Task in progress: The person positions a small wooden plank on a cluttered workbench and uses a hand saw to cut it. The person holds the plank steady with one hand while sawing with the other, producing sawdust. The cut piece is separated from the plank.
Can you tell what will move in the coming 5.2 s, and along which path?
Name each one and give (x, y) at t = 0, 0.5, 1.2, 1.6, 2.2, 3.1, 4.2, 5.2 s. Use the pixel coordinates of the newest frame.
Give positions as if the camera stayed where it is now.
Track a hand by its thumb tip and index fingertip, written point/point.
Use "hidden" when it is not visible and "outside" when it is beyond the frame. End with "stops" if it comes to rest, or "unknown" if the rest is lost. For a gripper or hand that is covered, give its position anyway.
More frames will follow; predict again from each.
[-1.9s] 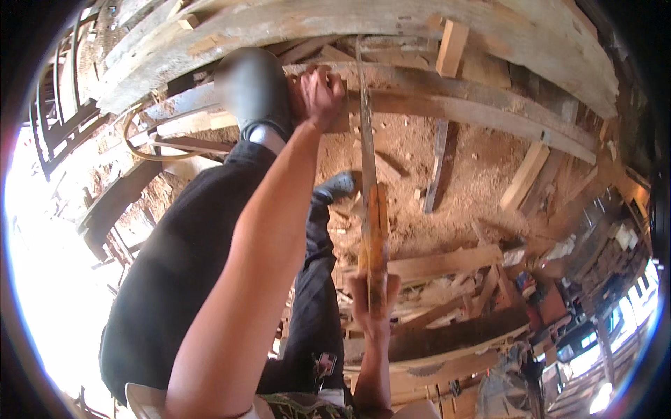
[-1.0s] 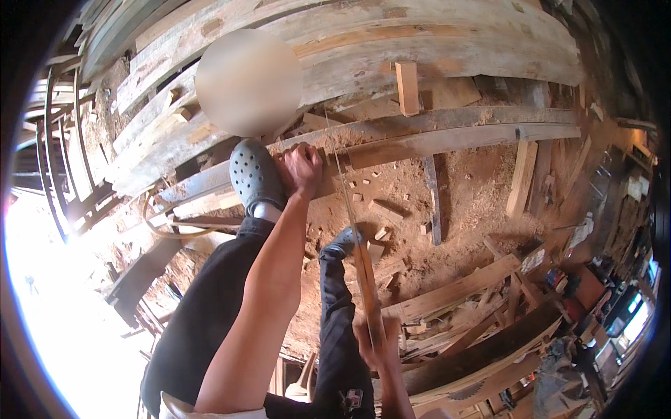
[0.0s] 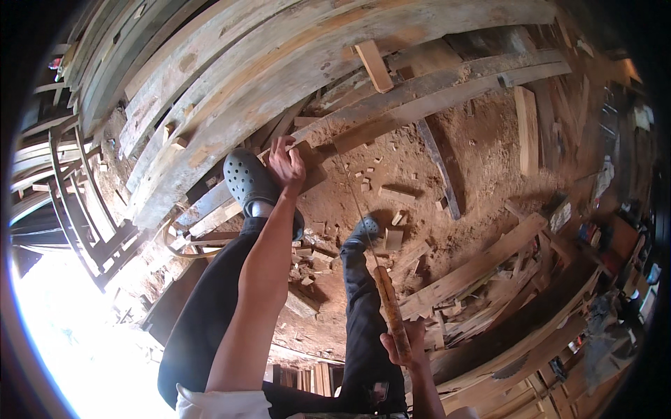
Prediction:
hand saw with yellow-orange handle: (377, 264) (381, 257) (387, 256) (386, 256) (371, 238) (375, 232) (382, 250) (381, 254)
left hand: (293, 148)/(292, 140) (301, 172)/(296, 158) (309, 171)/(307, 154) (310, 166)/(308, 151) (287, 143)/(286, 151) (296, 150)/(296, 157) (293, 147)/(293, 156) (294, 136)/(298, 142)
right hand: (382, 335)/(392, 339) (386, 328)/(393, 326) (392, 331)/(398, 325) (392, 333)/(396, 326) (385, 328)/(395, 333) (398, 328)/(397, 327) (396, 342)/(402, 338) (395, 339)/(406, 344)

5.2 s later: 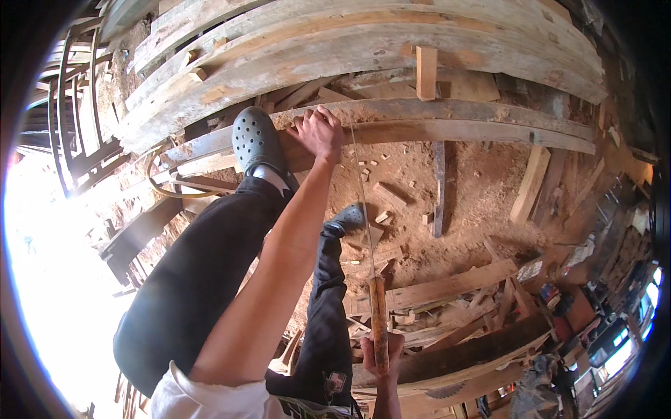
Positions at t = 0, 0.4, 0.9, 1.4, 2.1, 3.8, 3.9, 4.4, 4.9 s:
hand saw with yellow-orange handle: (371, 253) (370, 257) (360, 253) (363, 246) (360, 256) (369, 262) (373, 262) (387, 250) (374, 226)
left hand: (323, 108)/(323, 115) (342, 136)/(328, 112) (350, 141)/(331, 114) (349, 139)/(339, 116) (349, 142)/(346, 123) (350, 143)/(345, 128) (350, 141)/(346, 128) (349, 139)/(346, 130) (352, 141)/(348, 123)
right hand: (361, 338)/(370, 346) (364, 333)/(370, 341) (349, 332)/(357, 346) (355, 331)/(360, 338) (345, 335)/(352, 345) (356, 354)/(364, 353) (359, 355)/(367, 359) (371, 348)/(377, 353) (365, 314)/(370, 314)

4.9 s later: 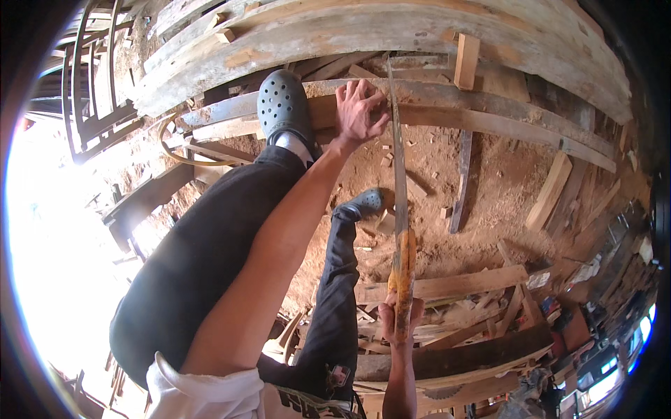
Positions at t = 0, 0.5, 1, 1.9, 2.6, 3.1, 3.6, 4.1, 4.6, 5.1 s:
hand saw with yellow-orange handle: (402, 212) (405, 210) (401, 198) (401, 217) (406, 234) (416, 241) (406, 211) (404, 203) (407, 227) (409, 214)
right hand: (382, 305)/(387, 306) (382, 304)/(389, 305) (379, 290)/(386, 291) (382, 311)/(391, 312) (387, 334)/(395, 339) (390, 350)/(397, 349) (388, 309)/(395, 310) (386, 298)/(400, 295) (387, 325)/(393, 323) (390, 312)/(400, 308)

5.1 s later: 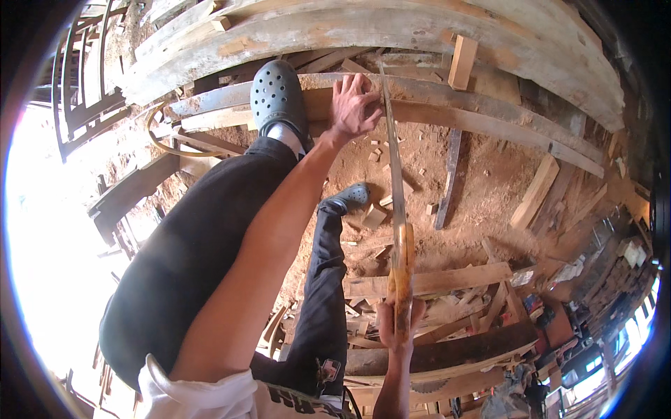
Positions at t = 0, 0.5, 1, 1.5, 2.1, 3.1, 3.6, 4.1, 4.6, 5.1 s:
hand saw with yellow-orange handle: (399, 209) (395, 193) (396, 190) (399, 212) (398, 210) (392, 195) (401, 230) (399, 241) (401, 220) (391, 184)
left hand: (380, 117)/(376, 101) (380, 116)/(379, 103) (375, 114)/(375, 101) (351, 87)/(346, 80) (352, 92)/(347, 84) (352, 97)/(345, 85) (352, 95)/(346, 86) stops
right hand: (380, 307)/(391, 303) (375, 295)/(387, 286) (373, 280)/(386, 275) (380, 303)/(389, 310) (374, 311)/(385, 306) (372, 297)/(379, 289) (385, 329)/(388, 322) (373, 352)/(384, 338) (374, 315)/(396, 290) (371, 291)/(381, 278)

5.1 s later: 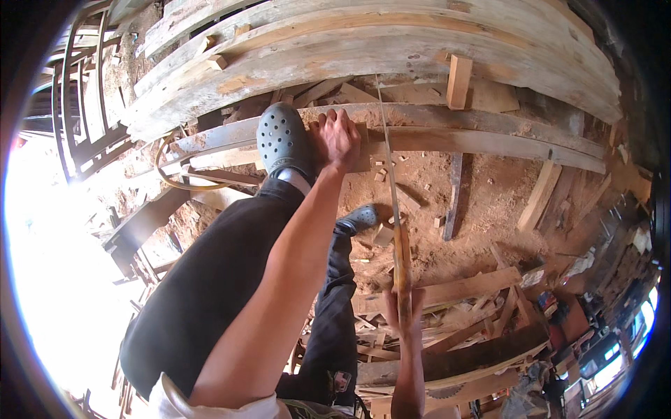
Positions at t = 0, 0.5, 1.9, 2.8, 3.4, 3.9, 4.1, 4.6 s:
hand saw with yellow-orange handle: (397, 214) (400, 227) (402, 237) (407, 236) (404, 231) (397, 197) (398, 194) (442, 226)
right hand: (384, 313)/(392, 302) (386, 327)/(394, 318) (384, 328)/(391, 323) (398, 332)/(406, 330) (389, 327)/(404, 313) (382, 263)/(390, 265) (390, 263)/(396, 272) (423, 332)/(434, 335)

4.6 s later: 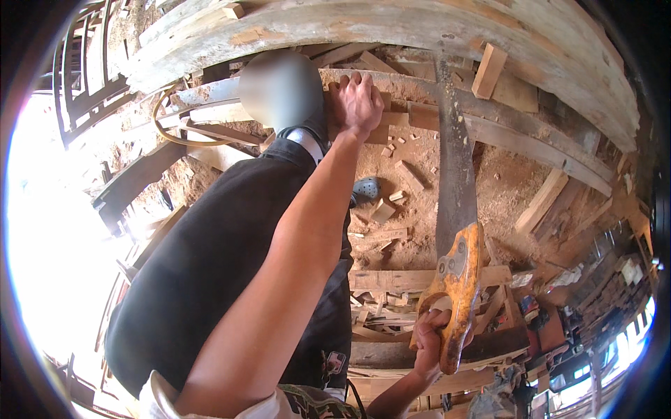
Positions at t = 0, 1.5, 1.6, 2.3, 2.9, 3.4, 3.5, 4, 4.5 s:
hand saw with yellow-orange handle: (457, 215) (398, 205) (398, 201) (405, 201) (401, 189) (404, 203) (402, 212) (404, 206) (385, 215)
right hand: (423, 323)/(434, 328) (371, 290)/(380, 296) (372, 284)/(382, 287) (374, 285)/(389, 281) (370, 285)/(386, 281) (373, 293)/(390, 283) (370, 294)/(386, 283) (377, 293)/(385, 292) (353, 301)/(359, 299)

